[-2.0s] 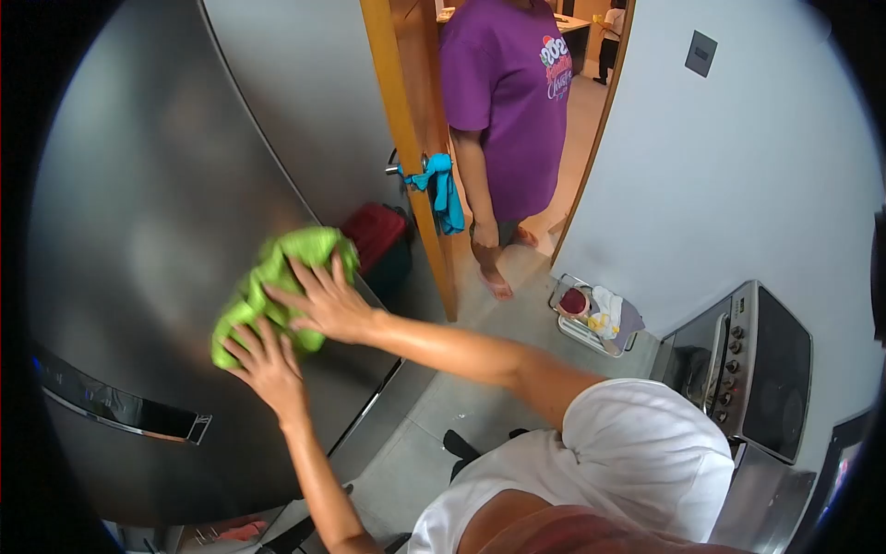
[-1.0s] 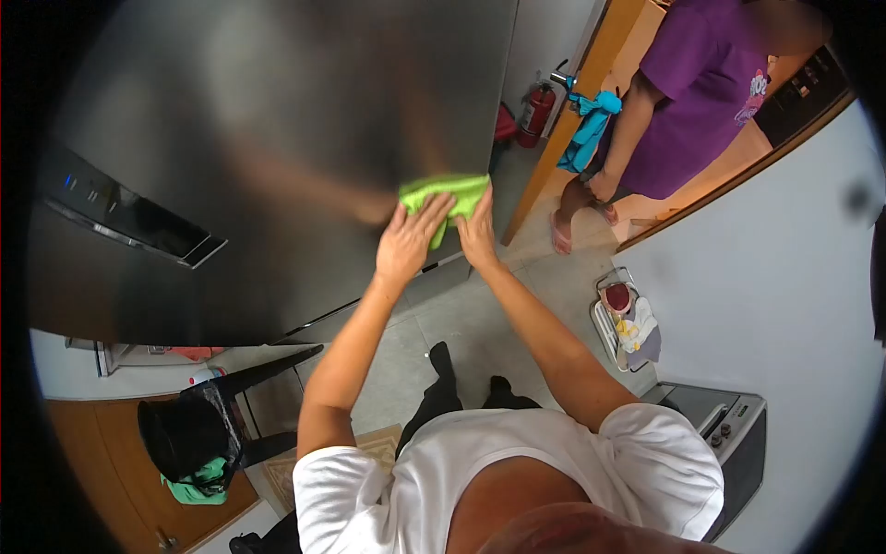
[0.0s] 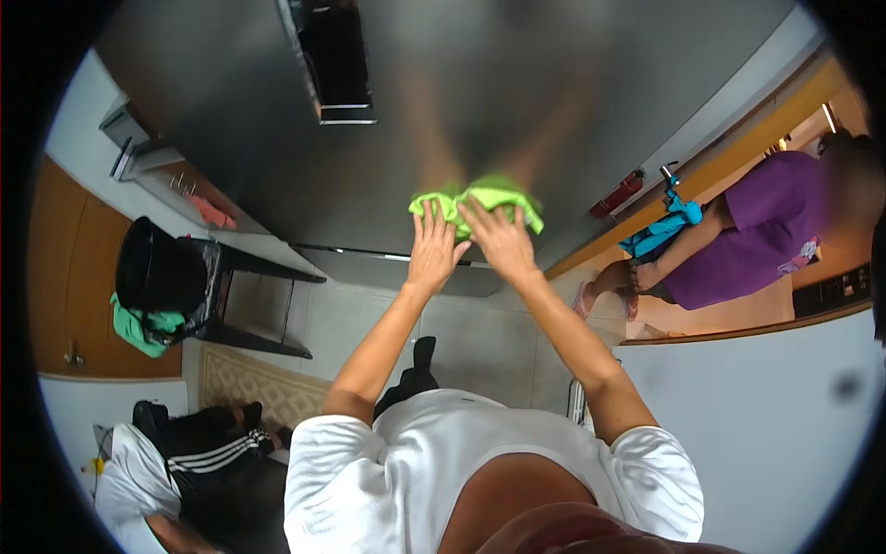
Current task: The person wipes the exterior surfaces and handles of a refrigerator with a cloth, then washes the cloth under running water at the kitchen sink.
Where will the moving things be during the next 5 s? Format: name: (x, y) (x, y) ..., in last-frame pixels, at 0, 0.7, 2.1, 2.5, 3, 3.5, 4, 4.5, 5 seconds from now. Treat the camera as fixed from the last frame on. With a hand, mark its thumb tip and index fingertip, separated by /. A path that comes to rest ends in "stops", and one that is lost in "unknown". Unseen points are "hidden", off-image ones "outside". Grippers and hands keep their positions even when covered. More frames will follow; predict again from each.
lime green cloth: (475, 205) (432, 150) (261, 169) (213, 187) (200, 149) (240, 210) (337, 187) (418, 218) (373, 245)
left hand: (468, 243)/(451, 215) (430, 187)/(396, 164) (292, 121)/(256, 118) (200, 175)/(197, 176) (219, 122)/(199, 125) (226, 200)/(229, 200) (367, 164)/(339, 158) (448, 197)/(411, 199) (379, 226)/(359, 237)
right hand: (479, 234)/(462, 203) (433, 169)/(396, 141) (237, 139)/(202, 146) (254, 158)/(228, 160) (253, 172)/(217, 176) (257, 173)/(215, 180) (327, 173)/(290, 166) (470, 227)/(449, 208) (491, 286)/(470, 263)

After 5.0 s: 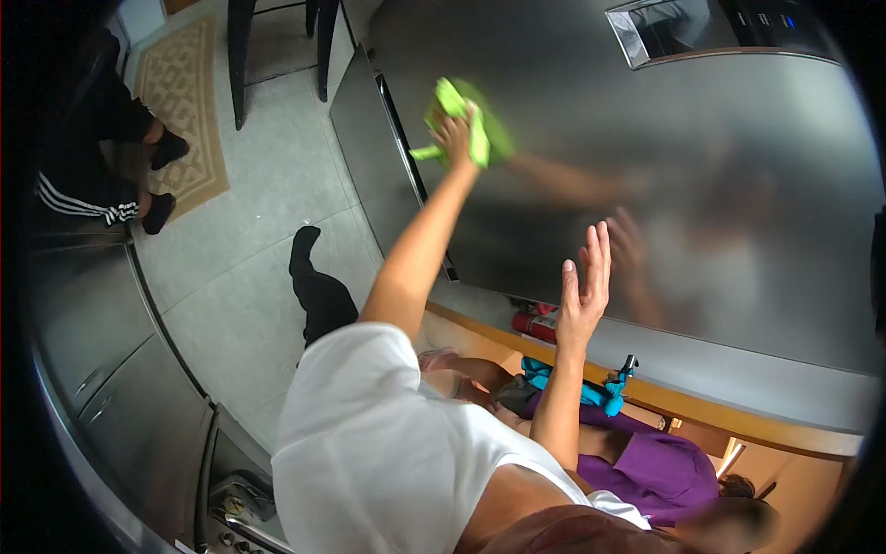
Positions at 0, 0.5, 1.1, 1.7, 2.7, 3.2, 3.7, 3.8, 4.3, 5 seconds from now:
lime green cloth: (455, 125) (470, 117) (476, 236) (469, 248) (379, 81) outside (392, 2) outside (513, 194) (595, 443)
left hand: (483, 123)/(455, 106) (495, 105)/(460, 93) (472, 217)/(452, 223) (463, 218)/(444, 236) (392, 79)/(375, 67) outside outside outside (524, 190)/(520, 195) (622, 408)/(616, 426)
right hand: (571, 263)/(590, 230) (603, 283)/(624, 253) (565, 284)/(569, 258) (573, 281)/(569, 256) (426, 87)/(408, 64) (445, 77)/(428, 51) (455, 108)/(442, 84) (456, 127)/(444, 101) (460, 246)/(453, 238) (464, 447)/(472, 441)

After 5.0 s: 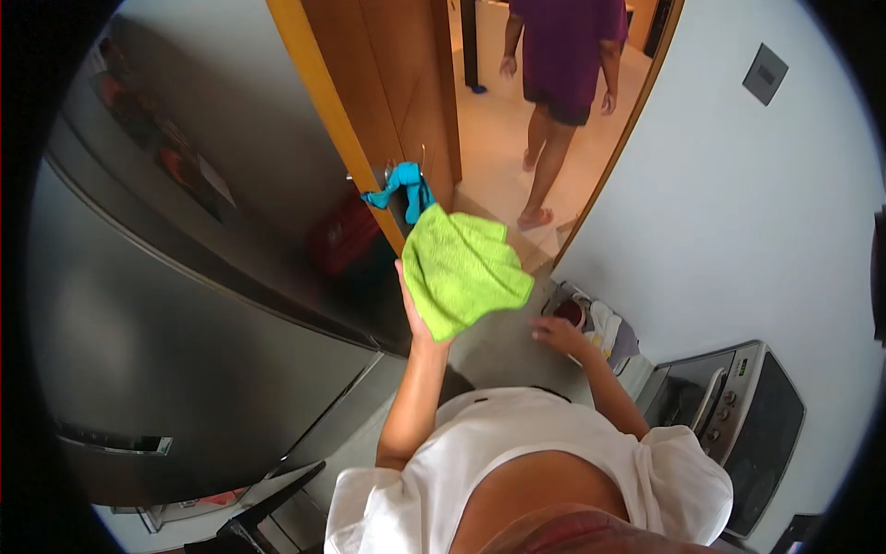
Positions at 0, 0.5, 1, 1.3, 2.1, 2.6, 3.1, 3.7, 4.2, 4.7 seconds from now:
lime green cloth: (461, 271) (491, 221) (486, 166) (479, 163) (544, 117) (547, 112) (549, 114) (548, 115) (546, 113) (526, 108)
left hand: (397, 265)/(435, 237) (449, 195)/(486, 193) (486, 162)/(488, 164) (479, 170)/(476, 170) outside outside outside outside outside (512, 94)/(506, 99)
right hand: (534, 337)/(530, 322) (536, 215)/(512, 216) (497, 171)/(492, 173) (488, 159)/(481, 160) (546, 113)/(544, 113) (550, 109)/(548, 109) (552, 113)/(550, 112) (549, 114)/(547, 114) (549, 110)/(545, 111) (541, 97)/(527, 104)

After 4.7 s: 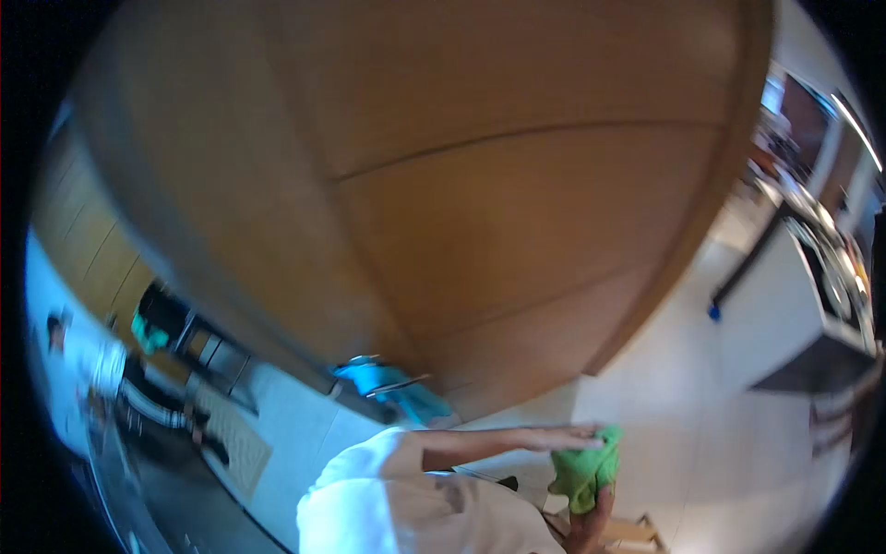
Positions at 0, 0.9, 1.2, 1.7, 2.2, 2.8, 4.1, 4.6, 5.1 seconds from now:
lime green cloth: (587, 468) (277, 403) (261, 417) (234, 330) (135, 180) (123, 71) (124, 55) (96, 87) (83, 154)
left hand: (599, 441)/(608, 426) (248, 396)/(257, 388) (265, 409)/(265, 400) (222, 318)/(212, 299) (108, 183)/(82, 180) (117, 173)/(91, 170) (123, 183)/(96, 180) (113, 187)/(92, 182) (93, 208)/(89, 189)
right hand: (609, 484)/(603, 462) (304, 415)/(309, 395) (308, 421)/(310, 404) (254, 319)/(246, 311) (131, 175)/(127, 159) unknown

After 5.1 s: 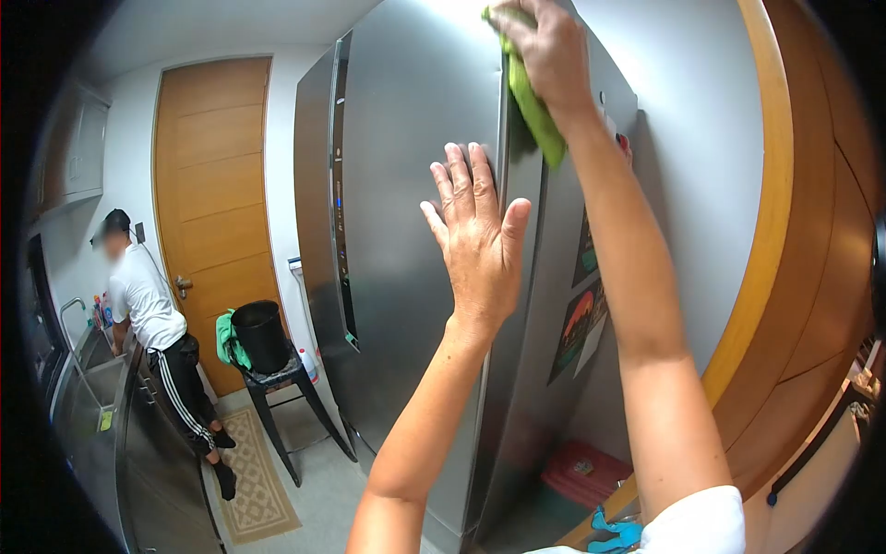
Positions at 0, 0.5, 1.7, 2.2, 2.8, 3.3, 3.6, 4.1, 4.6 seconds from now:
lime green cloth: (529, 94) (516, 152) outside (548, 551) outside outside outside outside outside
left hand: (530, 201)/(471, 150) (523, 203)/(457, 142) outside/(523, 510) outside/(458, 549) (573, 515)/(447, 539) (592, 548)/outside (551, 547)/outside outside outside
right hand: (497, 6)/(499, 5) (499, 94)/(501, 87) outside (549, 527)/(583, 522) outside outside outside outside outside

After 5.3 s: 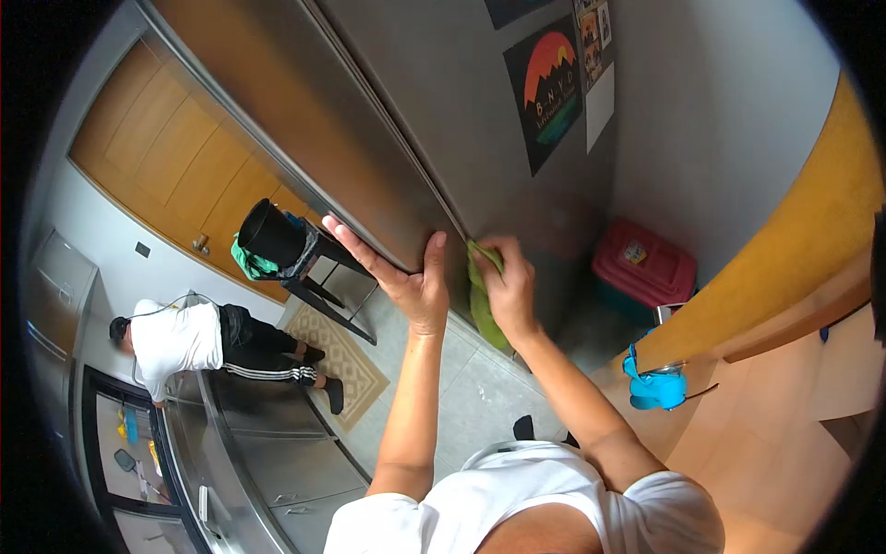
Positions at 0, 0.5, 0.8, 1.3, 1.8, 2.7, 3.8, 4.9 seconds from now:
lime green cloth: (485, 296) (487, 292) (507, 346) (507, 344) (500, 349) (497, 350) (501, 358) (517, 347)
left hand: (441, 233)/(333, 230) (400, 249)/(327, 241) (397, 245)/(320, 240) (391, 245)/(314, 237) (429, 278)/(344, 267) (467, 307)/(439, 291) (494, 325)/(487, 325) (492, 330)/(488, 330)
right hand: (480, 252)/(485, 246) (483, 270)/(487, 264) (511, 312)/(516, 310) (509, 312)/(512, 311) (505, 319)/(505, 307) (512, 331)/(516, 326) (517, 342)/(521, 339) (525, 336)/(525, 330)

